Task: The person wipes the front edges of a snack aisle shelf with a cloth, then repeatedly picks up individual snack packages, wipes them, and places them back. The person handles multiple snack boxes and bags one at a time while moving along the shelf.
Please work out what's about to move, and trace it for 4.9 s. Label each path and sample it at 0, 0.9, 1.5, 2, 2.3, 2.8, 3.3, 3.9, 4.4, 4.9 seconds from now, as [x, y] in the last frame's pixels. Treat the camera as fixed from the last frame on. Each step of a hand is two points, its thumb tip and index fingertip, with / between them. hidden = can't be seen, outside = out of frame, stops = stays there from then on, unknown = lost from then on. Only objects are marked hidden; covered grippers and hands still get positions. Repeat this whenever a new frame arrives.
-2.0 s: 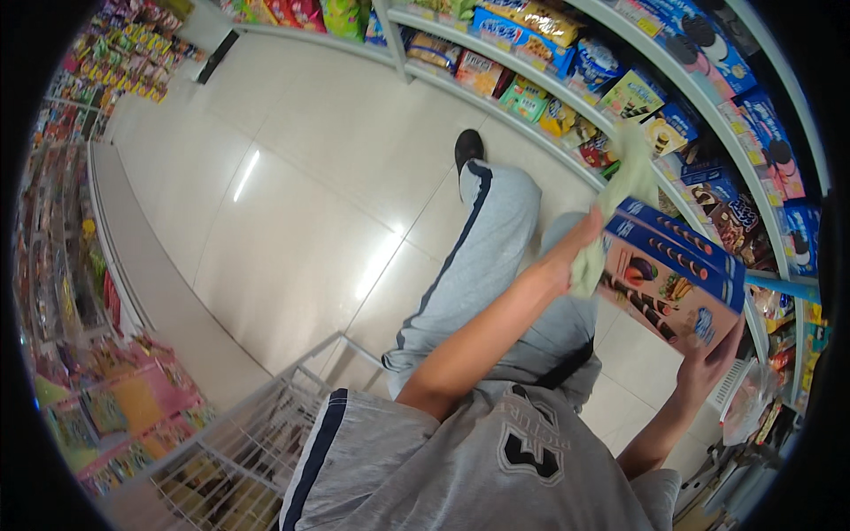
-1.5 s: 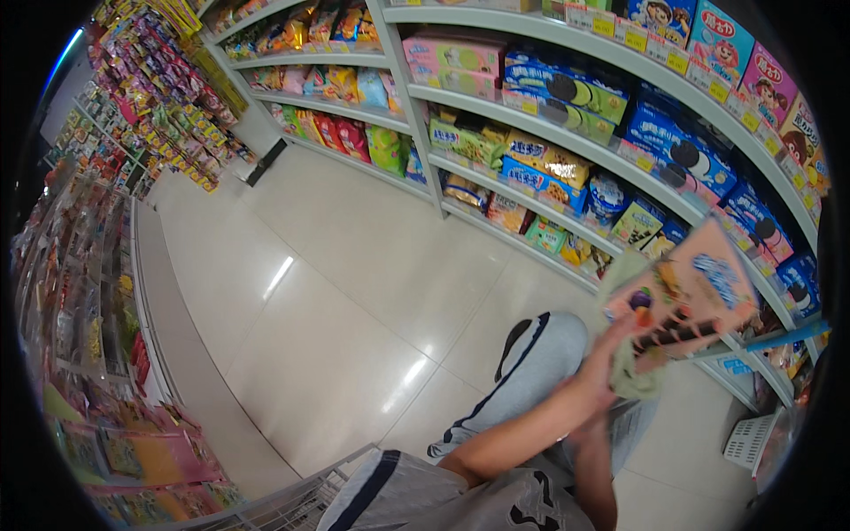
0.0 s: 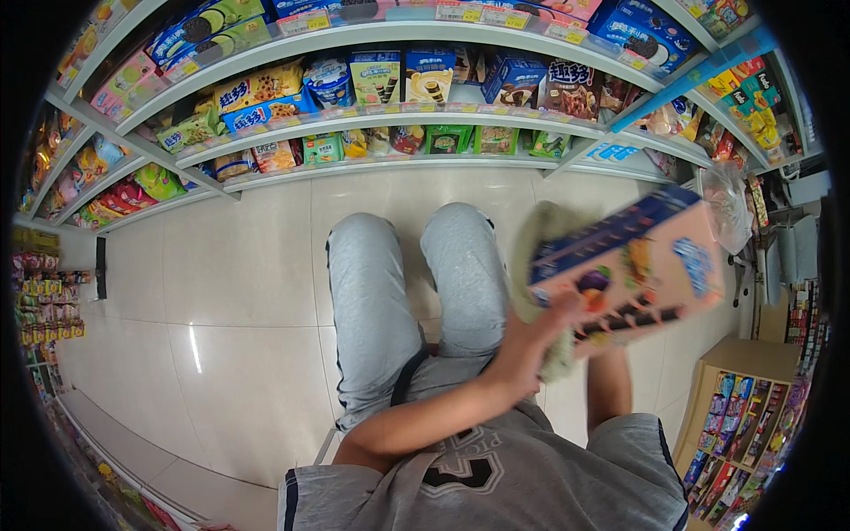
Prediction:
light green cloth: [538, 272] [387, 207] [388, 203] [389, 201] [390, 199] [421, 168] [447, 120] [450, 121] [420, 144] [395, 155]
pink Oreo wafer roll boxes: [627, 272] [477, 78] [478, 81] [469, 86] stops
cream and blue Oreo wafer roll box: [429, 77] [429, 77] [429, 77] [423, 69] [429, 80] [447, 84] [454, 92] [450, 72] [430, 81] [427, 81]
left hand: [582, 318]/[576, 288] [346, 186]/[380, 175] [351, 182]/[382, 172] [354, 181]/[384, 171] [356, 184]/[386, 176] [406, 149]/[421, 151] [455, 115]/[435, 101] [458, 114]/[438, 105] [423, 132]/[413, 131] [396, 142]/[378, 133]
right hand: [601, 238]/[570, 215] [504, 90]/[489, 50] [486, 83]/[473, 47] [456, 71]/[459, 35] [420, 42]/[420, 20] [425, 28]/[426, 10] [435, 29]/[436, 13] [435, 35]/[436, 21] [447, 74]/[435, 41] [438, 84]/[432, 40]

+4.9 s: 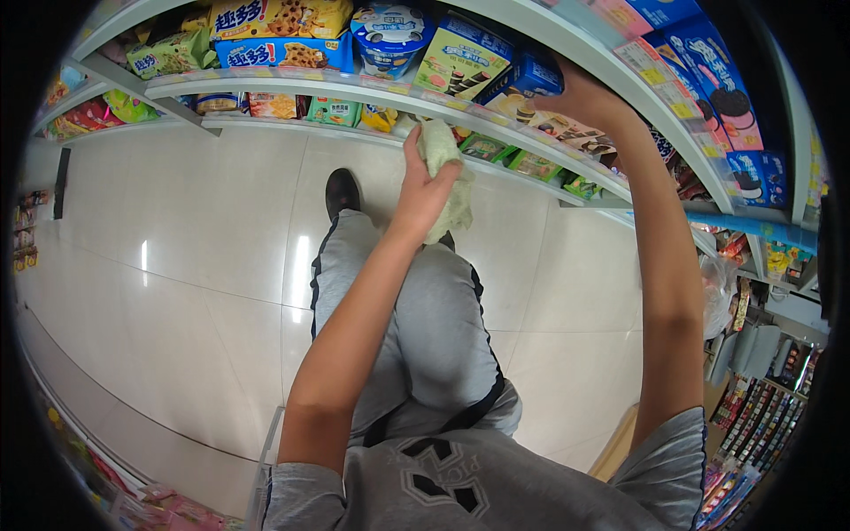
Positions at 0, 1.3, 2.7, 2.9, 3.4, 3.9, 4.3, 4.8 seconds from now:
light green cloth: [444, 173] [457, 122] [545, 146] [546, 146] [540, 152] [520, 149] [514, 149] [512, 147]
cream and blue Oreo wafer roll box: [522, 93] [512, 98] [545, 117] [545, 114] [553, 97] [525, 94] [534, 104] [534, 102]
left hand: [454, 161]/[428, 131] [461, 125]/[407, 83] [549, 163]/[514, 110] [547, 161]/[515, 107] [537, 163]/[511, 115] [520, 155]/[481, 106] [519, 155]/[486, 118] [517, 154]/[482, 114]
right hand: [533, 102]/[547, 42] [464, 70]/[489, 20] [540, 32]/[546, 18] [542, 32]/[548, 19] [561, 51]/[567, 39] [529, 61]/[540, 37] [562, 64]/[556, 40] [550, 61]/[543, 43]

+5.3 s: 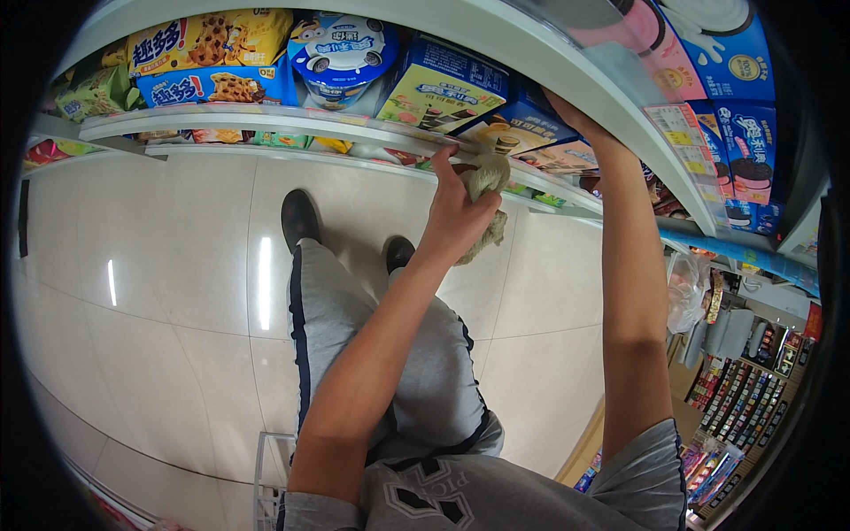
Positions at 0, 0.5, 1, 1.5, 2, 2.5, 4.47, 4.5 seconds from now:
light green cloth: [487, 186] [474, 209] [474, 242] [491, 248] [530, 317] [599, 384] [526, 418] [528, 416]
blue chocolate Oreo wafer boxes: hidden hidden [615, 176] [596, 163] [627, 296] [606, 426] [580, 407] [579, 407]
left hand: [494, 194]/[455, 144] [471, 184]/[468, 174] [474, 217]/[481, 208] [492, 226]/[490, 213] [526, 309]/[534, 301] [555, 400]/[603, 385] [560, 376]/[576, 370] [564, 370]/[578, 364]
right hand: [546, 88]/[556, 58] [565, 157]/[585, 124] [514, 286]/[521, 259] [604, 173]/[622, 139] [603, 325]/[646, 309] [605, 452]/[629, 403] [554, 430]/[580, 396] [549, 434]/[576, 395]

